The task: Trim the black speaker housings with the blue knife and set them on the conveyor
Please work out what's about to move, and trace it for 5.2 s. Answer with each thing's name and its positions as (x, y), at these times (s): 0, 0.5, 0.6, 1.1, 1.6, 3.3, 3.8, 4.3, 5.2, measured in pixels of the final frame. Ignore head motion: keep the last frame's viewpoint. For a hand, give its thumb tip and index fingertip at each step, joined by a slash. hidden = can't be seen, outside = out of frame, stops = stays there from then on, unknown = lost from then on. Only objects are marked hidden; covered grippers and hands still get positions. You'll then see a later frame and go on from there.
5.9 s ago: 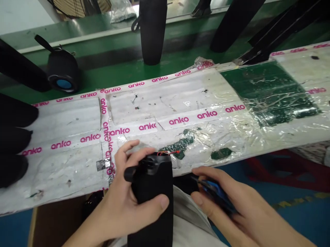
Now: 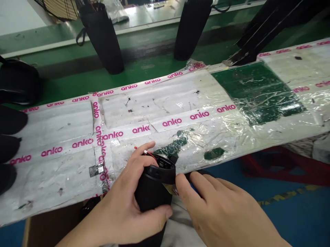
black speaker housing: (152, 198) (159, 202) (157, 204) (156, 207) (144, 207) (157, 200) (162, 201) (155, 209) (162, 203)
blue utility knife: (192, 187) (193, 178) (193, 179) (192, 186) (192, 194) (182, 197) (181, 187) (193, 201) (187, 194)
left hand: (159, 202)/(163, 171) (164, 196)/(170, 172) (164, 193)/(169, 174) (162, 199)/(159, 178) (148, 197)/(141, 164) (167, 200)/(158, 177) (171, 194)/(166, 180) (171, 193)/(162, 176) (174, 192)/(169, 183)
right hand: (200, 196)/(176, 179) (206, 210)/(187, 197) (211, 215)/(189, 199) (227, 222)/(192, 198) (191, 195)/(180, 185) (200, 198)/(180, 182) (207, 203)/(187, 195) (217, 202)/(193, 189) (210, 198)/(182, 182)

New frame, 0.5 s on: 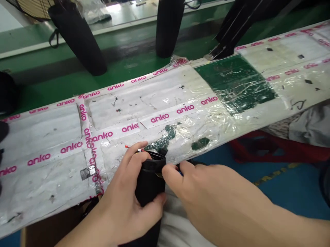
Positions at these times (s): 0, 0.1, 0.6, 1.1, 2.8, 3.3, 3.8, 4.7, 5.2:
black speaker housing: (148, 196) (146, 197) (145, 200) (134, 202) (146, 194) (151, 193) (145, 202) (152, 195) (159, 197)
blue utility knife: (179, 169) (179, 170) (178, 176) (178, 183) (169, 187) (169, 179) (179, 189) (175, 184) (177, 178)
left hand: (154, 189)/(157, 165) (154, 187)/(156, 167) (152, 192)/(146, 173) (139, 193)/(129, 162) (157, 192)/(146, 171) (160, 186)/(153, 174) (160, 186)/(150, 171) (163, 185)/(156, 176) (167, 182)/(162, 174)
right hand: (192, 197)/(175, 187) (196, 200)/(176, 188) (211, 204)/(179, 188) (177, 185)/(167, 177) (185, 186)/(168, 174) (193, 190)/(174, 185) (200, 187)/(179, 179) (195, 185)/(169, 174) (199, 186)/(181, 183)

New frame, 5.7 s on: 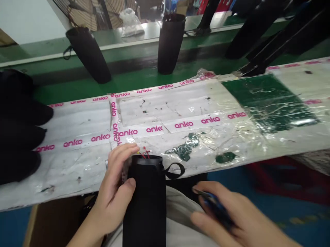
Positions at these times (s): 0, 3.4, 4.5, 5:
black speaker housing: (146, 202) (172, 186) (167, 175) (166, 167)
blue utility knife: (214, 206) (202, 185) (182, 175) (184, 171)
left hand: (132, 173)/(142, 152) (189, 192)/(167, 164) (158, 171)/(163, 150) (165, 163)/(166, 148)
right hand: (188, 210)/(182, 193) (192, 173)/(186, 162) (183, 172)/(174, 159) unknown

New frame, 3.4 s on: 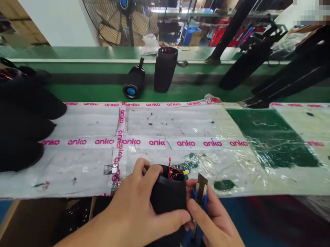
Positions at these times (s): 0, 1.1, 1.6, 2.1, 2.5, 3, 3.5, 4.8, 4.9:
black speaker housing: (167, 204) (164, 192) (165, 184) (162, 182) (161, 184) (139, 193) (143, 196) (164, 196) (164, 196)
blue utility knife: (197, 209) (179, 195) (181, 191) (182, 187) (182, 176) (171, 195) (170, 192) (181, 198) (181, 198)
left hand: (184, 215)/(164, 180) (156, 186)/(163, 165) (165, 179)/(167, 163) (168, 196)/(163, 164) (168, 191)/(166, 162) (119, 172)/(132, 154) (151, 209)/(148, 162) (164, 209)/(175, 175) (164, 209)/(175, 175)
right hand: (189, 195)/(184, 181) (180, 192)/(173, 176) unknown

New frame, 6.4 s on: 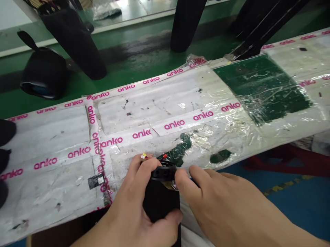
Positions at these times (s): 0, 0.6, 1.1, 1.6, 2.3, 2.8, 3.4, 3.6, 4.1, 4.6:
black speaker housing: (162, 204) (168, 209) (166, 211) (173, 208) (179, 206) (185, 220) (182, 225) (179, 221) (183, 217) (187, 214)
blue utility knife: (178, 184) (188, 189) (197, 195) (199, 195) (201, 191) (209, 194) (204, 186) (249, 201) (213, 203) (205, 200)
left hand: (164, 206)/(166, 166) (179, 210)/(175, 177) (181, 216)/(174, 171) (186, 215)/(186, 183) (186, 206)/(191, 176) (190, 200)/(190, 181) (187, 197)/(183, 175) (183, 199)/(180, 173) (199, 212)/(183, 165) (198, 209)/(197, 178)

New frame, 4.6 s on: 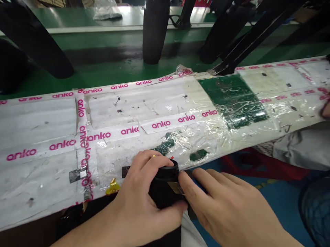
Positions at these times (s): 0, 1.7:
black speaker housing: (163, 200) (131, 201)
blue utility knife: (180, 189) (172, 191)
left hand: (174, 197)/(174, 167) (121, 187)/(127, 160)
right hand: (202, 189)/(180, 179) (156, 205)/(158, 177)

